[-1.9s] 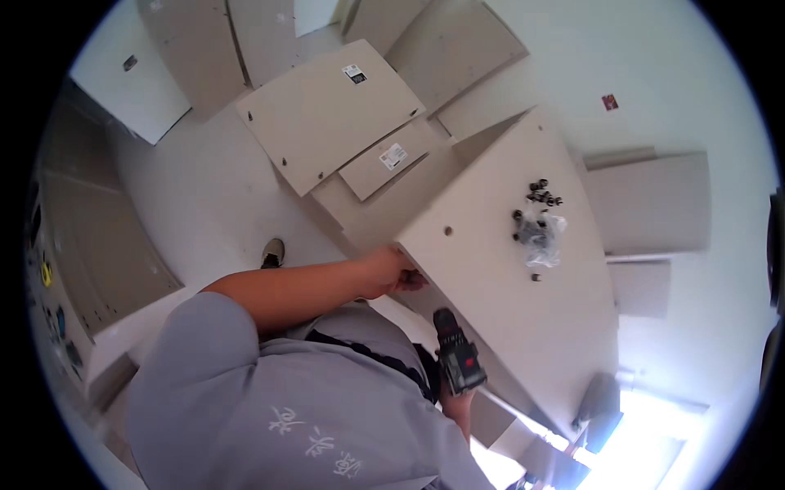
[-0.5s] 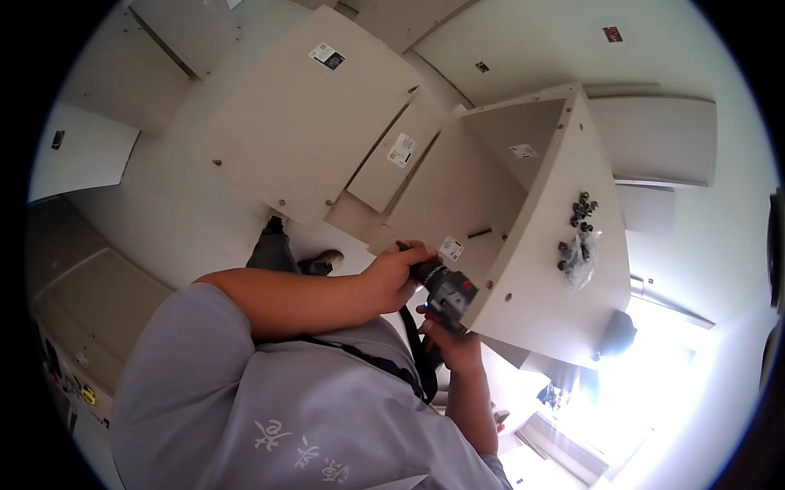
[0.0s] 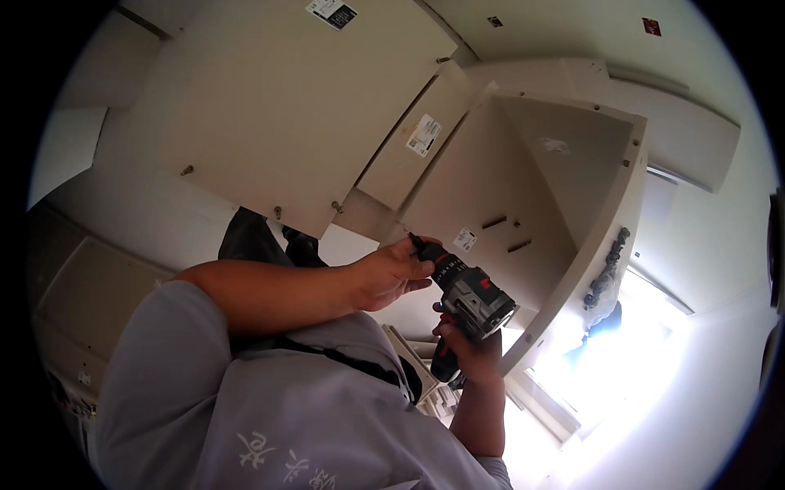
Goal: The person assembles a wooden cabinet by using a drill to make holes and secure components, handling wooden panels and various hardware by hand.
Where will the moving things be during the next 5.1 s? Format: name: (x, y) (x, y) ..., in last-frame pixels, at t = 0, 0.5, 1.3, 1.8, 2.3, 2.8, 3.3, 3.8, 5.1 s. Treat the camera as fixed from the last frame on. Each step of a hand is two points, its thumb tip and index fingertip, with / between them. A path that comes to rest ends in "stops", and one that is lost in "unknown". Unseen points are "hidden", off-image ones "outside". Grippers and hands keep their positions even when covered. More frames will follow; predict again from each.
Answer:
grey and black cordless drill: (470, 300) (469, 301) (475, 324) (481, 324) (476, 326) (476, 324) (474, 323) (475, 319) (526, 204)
short black countersink drill bit: (413, 238) (414, 237) (410, 232) (409, 230) (410, 230) (411, 229) (410, 229) (409, 227) (492, 139)
left hand: (432, 264)/(439, 245) (430, 266)/(440, 246) (479, 345)/(511, 285) (481, 338)/(513, 283) (475, 345)/(506, 286) (475, 343)/(504, 281) (470, 339)/(501, 279) (473, 335)/(501, 274) (388, 317)/(377, 302)
right hand: (444, 328)/(455, 298) (445, 326)/(451, 310) (442, 339)/(452, 314) (443, 332)/(452, 307) (439, 334)/(449, 304) (434, 340)/(445, 301) (429, 344)/(441, 303) (436, 333)/(444, 300) (526, 225)/(509, 204)

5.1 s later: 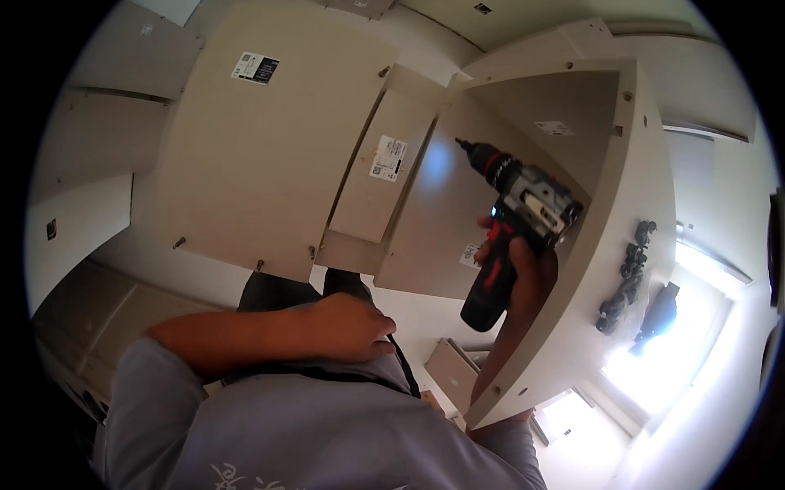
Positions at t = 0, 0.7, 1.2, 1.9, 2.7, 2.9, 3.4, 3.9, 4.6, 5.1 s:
grey and black cordless drill: (520, 211) (530, 154) (529, 153) (531, 136) (529, 158) (529, 159) (526, 161) (523, 156) stops
short black countersink drill bit: (464, 143) (462, 109) (463, 107) hidden hidden (480, 120) (481, 121) (474, 116) (476, 115) hidden
left hand: (389, 349)/(380, 333) (383, 343)/(386, 328) (381, 340)/(384, 326) (533, 65)/(541, 42) (566, 113)/(561, 78) (561, 108)/(560, 76) (556, 98)/(554, 71) (560, 102)/(552, 69) (554, 90)/(556, 69) (554, 85)/(554, 65)
right hand: (516, 238)/(504, 212) (525, 171)/(511, 159) (524, 172)/(510, 158) (525, 133)/(506, 135) (519, 128)/(506, 137) (527, 135)/(510, 139) (552, 137)/(507, 145) (527, 126)/(504, 144) (525, 124)/(505, 136) (523, 119)/(499, 134)

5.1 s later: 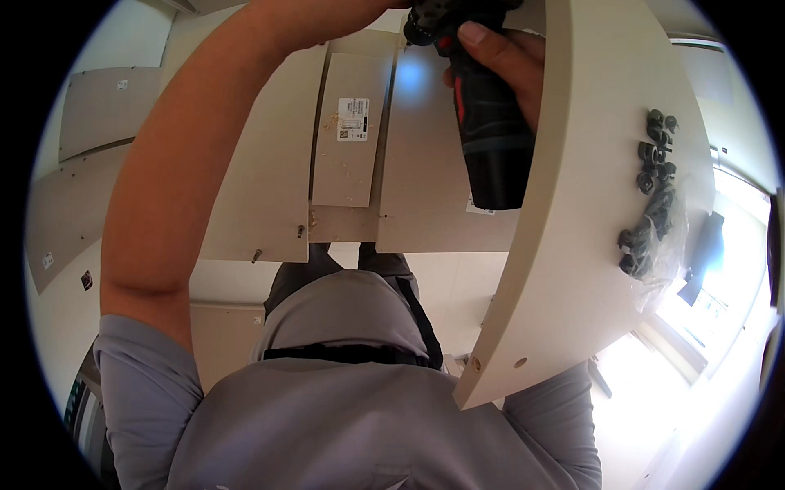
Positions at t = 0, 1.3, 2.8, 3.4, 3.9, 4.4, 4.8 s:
grey and black cordless drill: (478, 71) (466, 69) (448, 329) (537, 343) (572, 330) (566, 324) (528, 320)
short black countersink drill bit: hidden hidden hidden (536, 277) (563, 277) (545, 280) (539, 276)
left hand: outside outside (400, 91)/(407, 37) (434, 96)/(420, 37) (422, 237)/(389, 193) (495, 336)/(487, 316) (545, 257)/(542, 278)
right hand: (458, 27)/(457, 59) (462, 30)/(446, 56) (477, 306)/(492, 275) (506, 363)/(527, 327) (548, 345)/(560, 320) (542, 333)/(550, 319) (518, 321)/(540, 303)

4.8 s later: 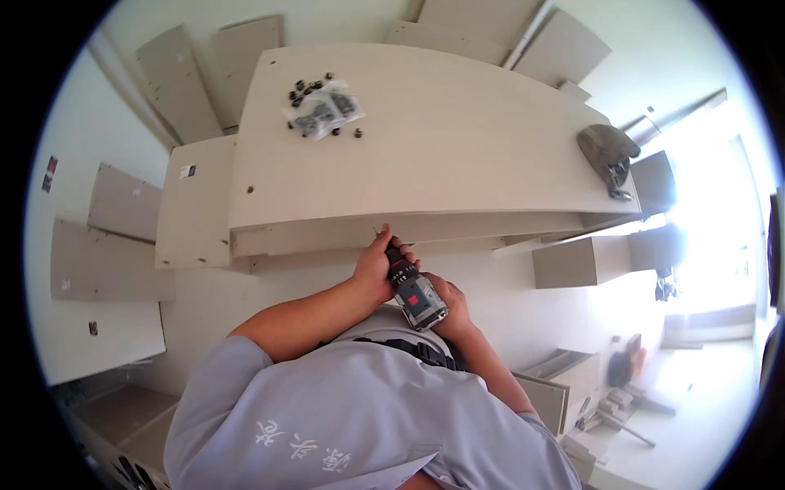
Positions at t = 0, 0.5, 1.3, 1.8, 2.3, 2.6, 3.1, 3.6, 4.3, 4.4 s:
grey and black cordless drill: (415, 295) (481, 267) (513, 254) (533, 273) (529, 272) (546, 253) (530, 224) hidden hidden hidden
short black countersink drill bit: (381, 236) (433, 204) (531, 147) (522, 143) (522, 150) stops
left hand: (387, 225)/(396, 244) (410, 208)/(413, 221) (495, 150)/(492, 137) (484, 149)/(482, 122) (463, 181)/(460, 147) (470, 201)/(465, 175) (541, 212)/(535, 214) (597, 206)/(601, 198) (586, 187)/(593, 181) (586, 187)/(593, 181)
right hand: (414, 306)/(421, 277) (478, 281)/(482, 255) (511, 268)/(518, 246) (528, 285)/(534, 268) (524, 286)/(531, 269) (545, 272)/(552, 245) (541, 219)/(536, 204) (543, 213)/(540, 204) (553, 206)/(550, 200) (553, 206)/(550, 201)

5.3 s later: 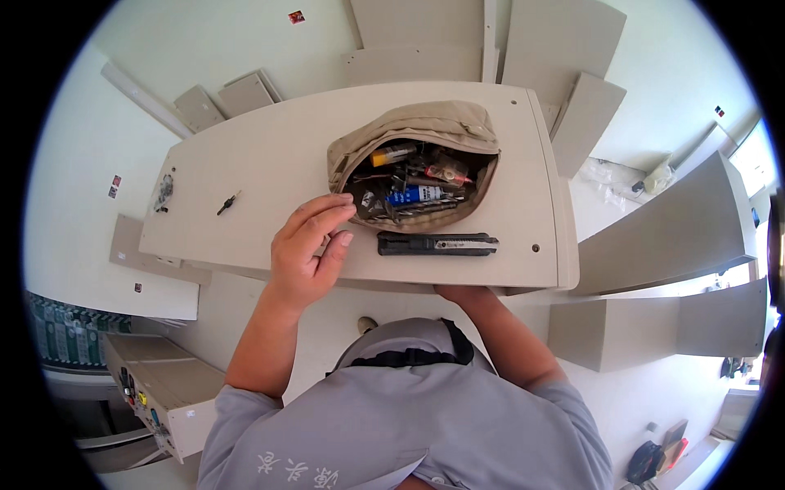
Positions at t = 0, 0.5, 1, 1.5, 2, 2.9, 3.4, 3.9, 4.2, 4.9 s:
left hand: (351, 234)/(355, 213) (409, 169)/(420, 134) (428, 170)/(427, 148) (401, 131)/(401, 123) (390, 128)/(391, 125) (381, 161)/(390, 148) (360, 213)/(366, 173) (366, 174)/(366, 159) (364, 148)/(360, 141) (359, 202)/(360, 180)

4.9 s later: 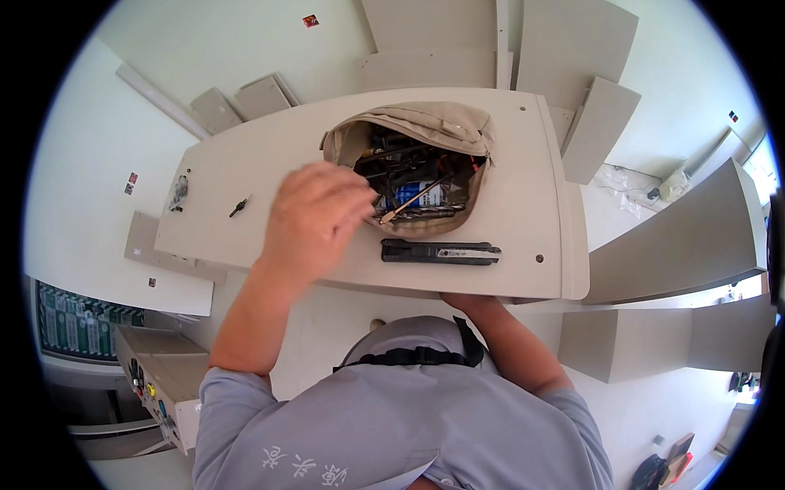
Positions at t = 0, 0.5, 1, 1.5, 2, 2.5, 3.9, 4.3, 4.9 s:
grey and black cordless drill: hidden hidden hidden hidden hidden hidden (452, 313) (400, 324) (267, 365)
long twist drill bit: hidden hidden hidden hidden (343, 159) (269, 237) hidden (322, 281) (221, 344)
left hand: (362, 209)/(362, 188) (343, 184)/(343, 173) (356, 184)/(358, 177) (385, 190)/(388, 191) (335, 167)/(330, 147) (218, 242)/(216, 216) (378, 267)/(391, 260) (333, 280)/(346, 285) (227, 340)/(233, 344)
right hand: (439, 268)/(435, 256) (439, 266)/(434, 256) (440, 269)/(434, 256) (439, 269)/(435, 256) (442, 270)/(433, 257) (441, 269)/(435, 255) (453, 338)/(449, 307) (405, 339)/(398, 313) (277, 378)/(264, 350)

